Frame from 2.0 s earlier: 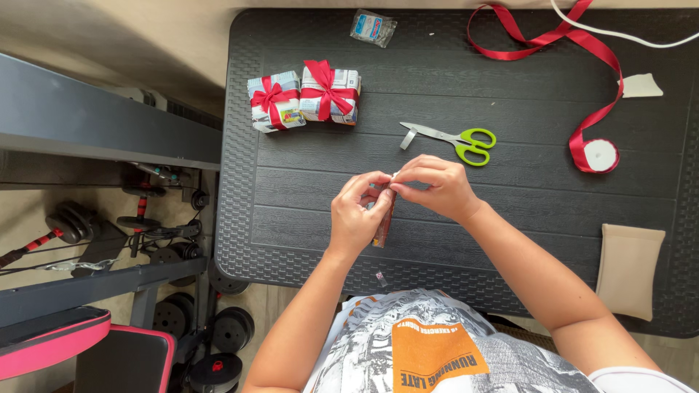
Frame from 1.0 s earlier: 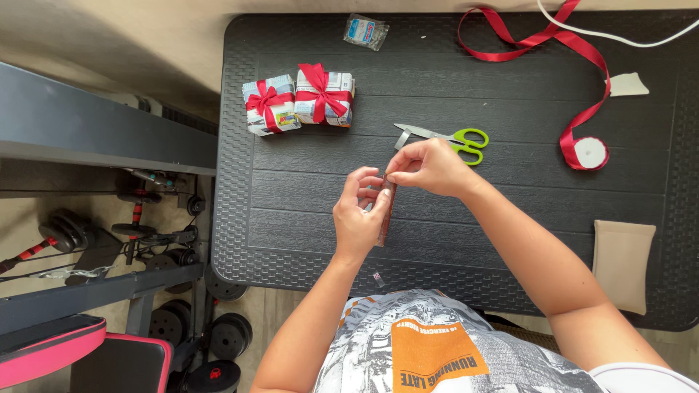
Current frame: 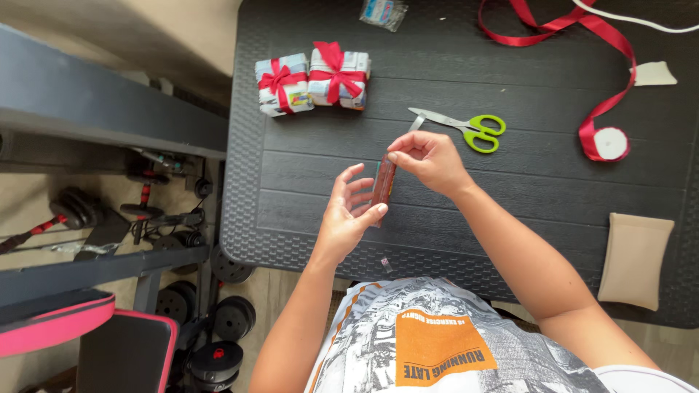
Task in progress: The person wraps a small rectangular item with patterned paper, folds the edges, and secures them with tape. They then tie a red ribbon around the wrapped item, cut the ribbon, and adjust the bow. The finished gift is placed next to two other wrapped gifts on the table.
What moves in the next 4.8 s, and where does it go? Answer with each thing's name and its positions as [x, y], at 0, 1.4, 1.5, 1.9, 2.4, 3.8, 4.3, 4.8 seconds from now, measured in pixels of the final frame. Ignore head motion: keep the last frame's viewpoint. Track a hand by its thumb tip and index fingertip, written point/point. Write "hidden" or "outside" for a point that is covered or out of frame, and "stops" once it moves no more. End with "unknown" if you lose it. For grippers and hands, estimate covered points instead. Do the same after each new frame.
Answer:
flat gift wrapped in brown and turquoise paper: [383, 186] [390, 182] [385, 188] [424, 232] [459, 219] [523, 269] [509, 252] [487, 248]
left hand: [384, 208]/[360, 167] [336, 228]/[350, 200] [365, 220]/[364, 200] [389, 245]/[407, 240] [430, 248]/[433, 236] [536, 257]/[524, 239] [521, 225]/[506, 211] [483, 200]/[482, 197]
right hand: [394, 157]/[391, 151] [457, 187]/[440, 174] [452, 196]/[435, 182] [472, 209]/[427, 219] [486, 227]/[474, 216] [558, 236]/[546, 212] [526, 219]/[527, 199] [499, 217]/[501, 205]

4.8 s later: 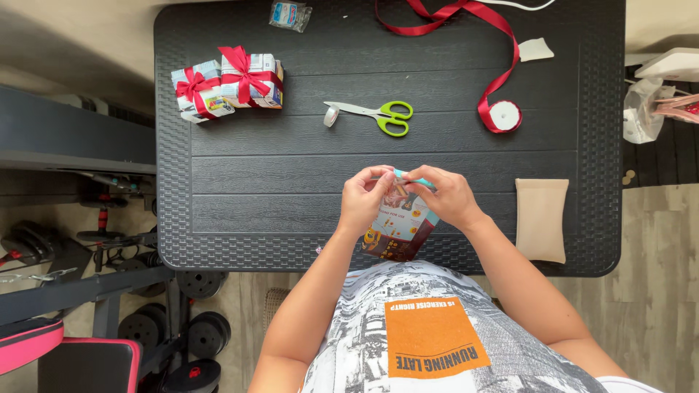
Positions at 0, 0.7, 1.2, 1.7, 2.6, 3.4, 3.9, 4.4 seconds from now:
flat gift wrapped in brown and turquoise paper: [401, 221] [389, 230] [384, 233] [399, 221] [398, 217] [400, 220] [401, 222] [400, 162]
left hand: [391, 175]/[393, 173] [376, 185]/[382, 183] [373, 190]/[379, 192] [371, 180]/[376, 160] [373, 177]/[375, 168] [379, 179]/[381, 170] [380, 178]/[382, 168] [374, 143]/[357, 109]
right hand: [407, 189]/[408, 177] [396, 198]/[394, 188] [390, 203]/[387, 195] [391, 186]/[397, 168] [420, 176]/[413, 164] [427, 176]/[414, 164] [425, 175]/[412, 165] [426, 167]/[425, 154]

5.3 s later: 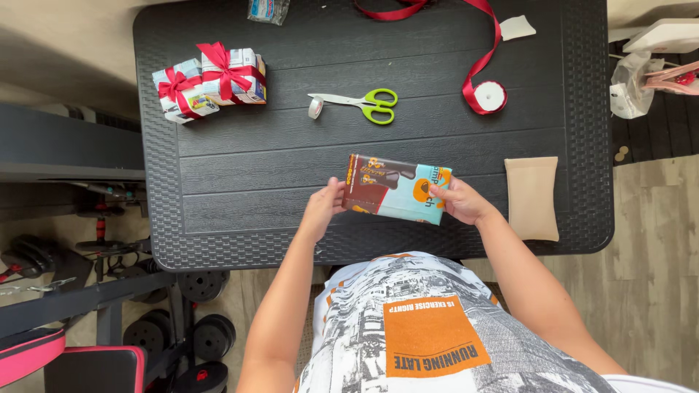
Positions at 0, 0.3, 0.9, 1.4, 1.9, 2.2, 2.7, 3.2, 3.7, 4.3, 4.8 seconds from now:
red ribbon spool with white core: [488, 96] [488, 96] [488, 96] [488, 96] [467, 116] [488, 119] [507, 118] [502, 119] stops
length of red satin ribbon: [481, 5] [481, 5] [481, 5] [481, 5] outside outside [292, 142] [301, 112] [348, 63] hidden [391, 133]
left hand: [334, 177]/[347, 181] [360, 190]/[358, 185] [358, 183]/[342, 166] [370, 159]/[359, 134] [453, 98]/[445, 103] [392, 86]/[399, 84] [256, 156]/[252, 160] [301, 153]/[303, 134] [344, 144]/[341, 140] [335, 161]/[339, 153] [323, 168]/[322, 163]
right hand: [432, 186]/[423, 179] [427, 188]/[420, 178] [431, 180]/[431, 173] [454, 137]/[475, 108] [450, 137]/[469, 102] [479, 120]/[488, 100] [502, 109]/[514, 104] [463, 113]/[480, 93] [369, 149]/[366, 129] [432, 158]/[441, 160] [500, 146]/[502, 145]

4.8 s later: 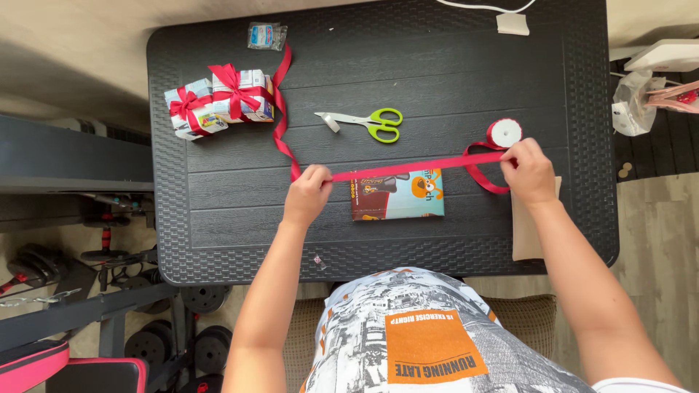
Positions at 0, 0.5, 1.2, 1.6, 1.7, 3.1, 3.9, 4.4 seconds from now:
flat gift wrapped in brown and turquoise paper: [398, 194] [398, 194] [398, 194] [398, 194] [398, 194] [371, 210] [380, 223] [395, 195]
length of red satin ribbon: [404, 168] [385, 157] [385, 180] [389, 174] [389, 176] [373, 149] [414, 215] [421, 192]
left hand: [328, 181]/[328, 177] [359, 200]/[359, 197] [348, 190]/[348, 184] [335, 185]/[331, 193] [339, 201]/[339, 208] [323, 169]/[326, 174] [333, 223]/[331, 229] [350, 197]/[348, 203]
right hand: [504, 160]/[506, 159] [405, 190]/[401, 166] [422, 167]/[425, 165] [444, 158]/[447, 160] [439, 159]/[440, 159] [405, 158]/[408, 164] [426, 211]/[439, 217] [430, 189]/[431, 195]

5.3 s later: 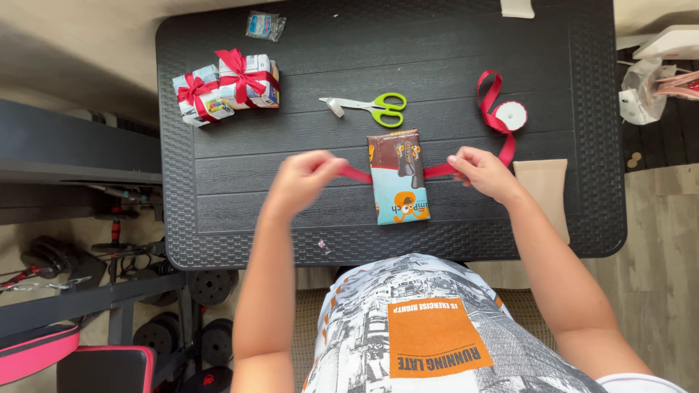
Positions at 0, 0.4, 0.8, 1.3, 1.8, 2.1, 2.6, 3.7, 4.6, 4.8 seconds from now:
flat gift wrapped in brown and turquoise paper: [398, 177] [398, 177] [398, 177] [398, 177] [398, 177] [398, 177] [398, 177] [388, 178] stops
length of red satin ribbon: [436, 170] [437, 172] [444, 183] [420, 195] [390, 187] [397, 184] [400, 183] [386, 181] stops
left hand: [341, 164]/[339, 173] [435, 190]/[431, 182] [436, 187]/[434, 180] [424, 187]/[417, 178] [342, 198]/[342, 198] [365, 221]/[358, 218] [389, 201]/[369, 192] [396, 226]/[396, 224] [350, 226]/[355, 205] [375, 213]/[354, 196]
right hand: [450, 158]/[457, 172] [442, 161]/[446, 169] [453, 192]/[453, 203] [412, 182]/[409, 176] [421, 174]/[422, 171] [423, 180]/[424, 175] [422, 184]/[429, 181] [391, 154]/[393, 147] [401, 173]/[408, 167] [399, 188]/[402, 182]

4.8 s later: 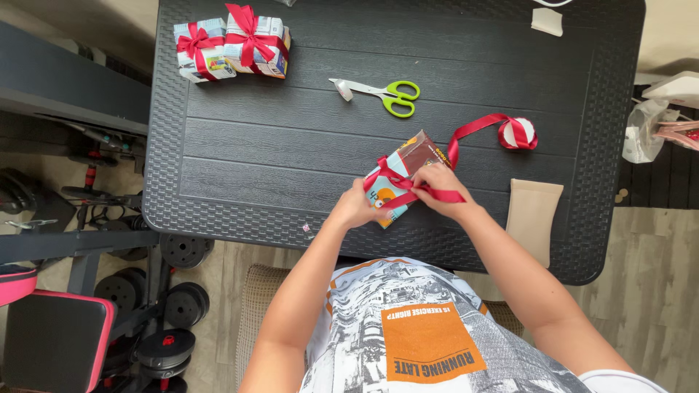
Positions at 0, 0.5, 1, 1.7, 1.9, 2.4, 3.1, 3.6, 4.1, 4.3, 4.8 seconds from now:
flat gift wrapped in brown and turquoise paper: [400, 179] [407, 181] [408, 182] [402, 182] [398, 182] [396, 182] [405, 175] [430, 161] [440, 179] [422, 193] [404, 211]
length of red satin ribbon: [400, 182] [408, 187] [411, 186] [403, 185] [399, 183] [397, 182] [406, 176] [437, 161] [446, 181] [426, 196] [416, 167]
left hand: [386, 214]/[366, 192] [377, 160]/[372, 186] [376, 171]/[380, 191] [380, 205]/[376, 198] [380, 207]/[377, 205] [377, 213]/[372, 216] [373, 206]/[370, 214] [386, 212]/[385, 209] [409, 210]/[414, 199] [409, 182]/[410, 172] [430, 122]/[440, 118]
right hand: [415, 192]/[419, 187] [419, 205]/[422, 199] [424, 213]/[427, 207] [417, 183]/[412, 175] [412, 163]/[416, 159] [418, 155]/[428, 147] [434, 149]/[436, 144] [471, 124]/[475, 124] [474, 129]/[469, 110] [447, 148]/[461, 144] [418, 187]/[425, 183]

